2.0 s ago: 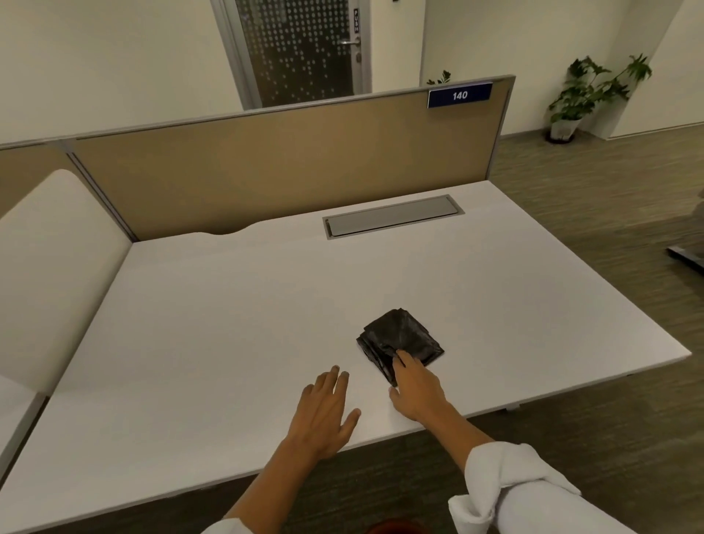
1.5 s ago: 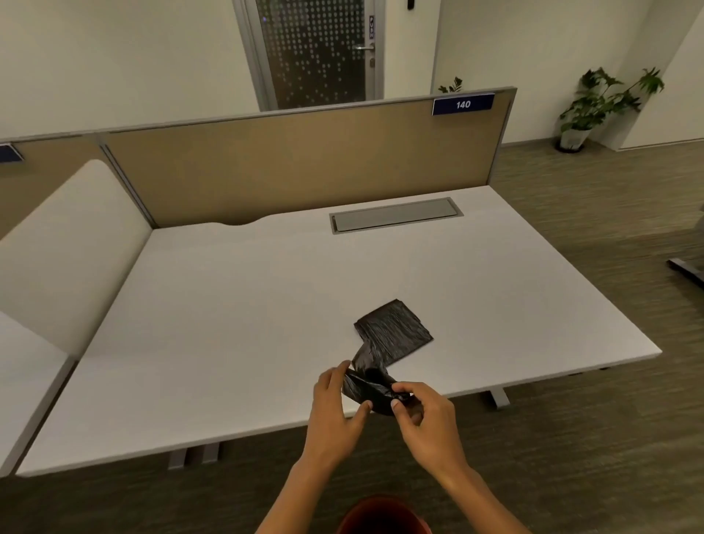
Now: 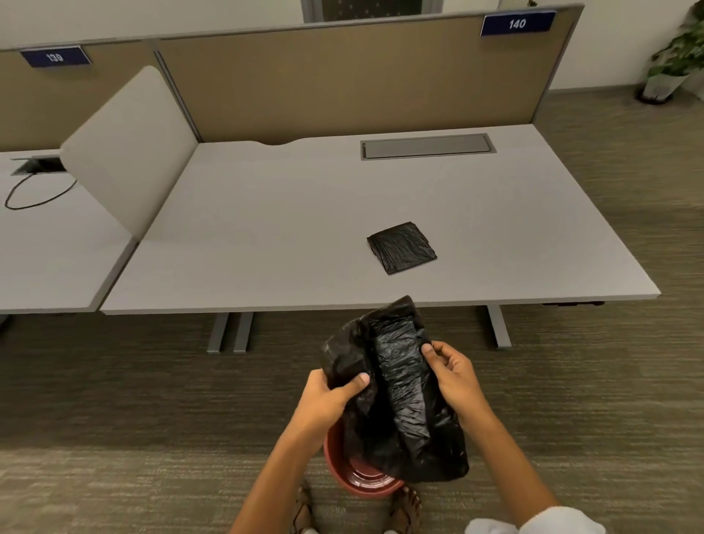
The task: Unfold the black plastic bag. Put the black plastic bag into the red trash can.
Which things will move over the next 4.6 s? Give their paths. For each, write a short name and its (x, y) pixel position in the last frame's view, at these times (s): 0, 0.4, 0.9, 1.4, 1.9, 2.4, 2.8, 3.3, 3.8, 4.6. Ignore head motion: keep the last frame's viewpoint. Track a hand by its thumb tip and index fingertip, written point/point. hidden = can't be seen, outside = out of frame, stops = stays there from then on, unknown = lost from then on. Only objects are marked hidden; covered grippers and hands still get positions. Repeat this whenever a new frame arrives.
black plastic bag: (396, 391) (377, 426) (370, 412) (369, 403) (366, 399) (346, 398) (355, 388) (356, 396) (358, 403) (367, 402)
left hand: (368, 381)/(369, 376) (387, 363)/(377, 367) (352, 339)/(364, 359) (359, 364)/(372, 369) (379, 380)/(381, 377) (306, 366)/(304, 359) (304, 388)/(315, 380) (302, 412)/(298, 380) (324, 426)/(312, 391) (327, 405)/(329, 378)
right hand: (423, 348)/(414, 350) (413, 375)/(418, 364) (411, 376)/(397, 368) (400, 340)/(410, 323) (369, 362)/(366, 352) (393, 371)/(388, 363) (419, 370)/(425, 351) (414, 386)/(418, 374) (421, 411)/(410, 410) (414, 409)/(408, 389)

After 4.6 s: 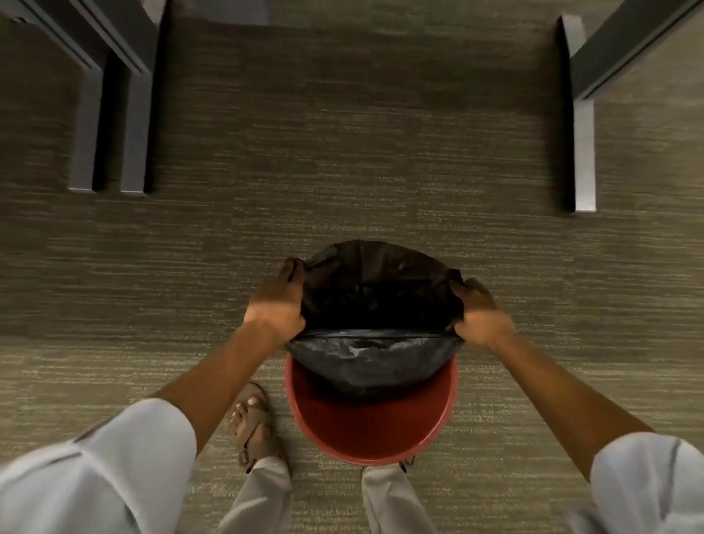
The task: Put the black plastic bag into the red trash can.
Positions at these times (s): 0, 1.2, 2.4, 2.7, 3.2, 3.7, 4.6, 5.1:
black plastic bag: (374, 314) (371, 374) (374, 364) (373, 365) (373, 364) (372, 365) (372, 369) (370, 373)
red trash can: (372, 385) (372, 385) (374, 370) (373, 371) (373, 369) (371, 371) (373, 375) (372, 378)
left hand: (292, 312)/(296, 260) (279, 424)/(286, 415) (285, 362)/(292, 365) (283, 361)/(287, 364) (292, 402)/(301, 391) (282, 379)/(274, 388) (282, 395)/(293, 392) (280, 403)/(283, 407)
right hand: (459, 323)/(449, 284) (421, 477)/(421, 460) (457, 353)/(439, 356) (454, 356)/(440, 356) (453, 369)/(436, 367) (464, 364)/(439, 370) (465, 376)/(445, 376) (458, 376)/(435, 375)

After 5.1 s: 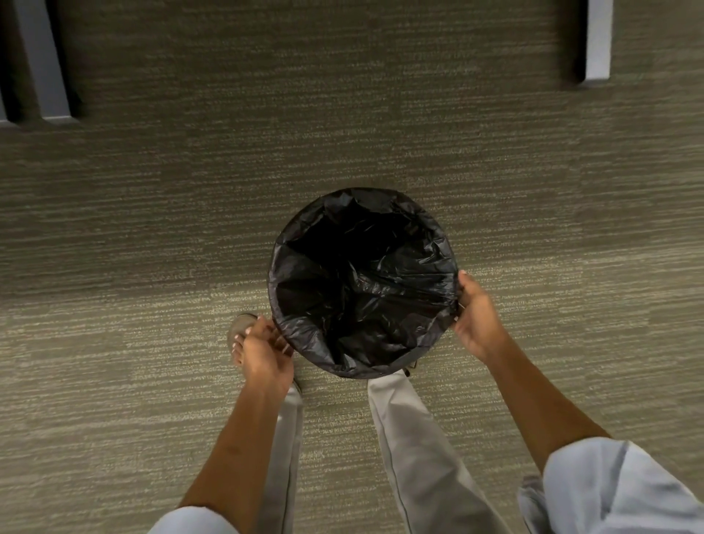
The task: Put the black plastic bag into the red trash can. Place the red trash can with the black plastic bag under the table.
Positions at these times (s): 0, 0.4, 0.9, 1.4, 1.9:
black plastic bag: (363, 283) (363, 284) (383, 269) (525, 192) (658, 88)
red trash can: (363, 285) (363, 286) (382, 271) (523, 195) (654, 92)
left hand: (270, 325)/(272, 328) (278, 337)/(280, 334) (277, 314)/(285, 301) (393, 156)/(415, 172) (435, 122)/(425, 151)
right hand: (458, 275)/(434, 278) (430, 303)/(436, 291) (455, 300)/(460, 287) (570, 269)/(583, 262) (616, 171)/(607, 182)

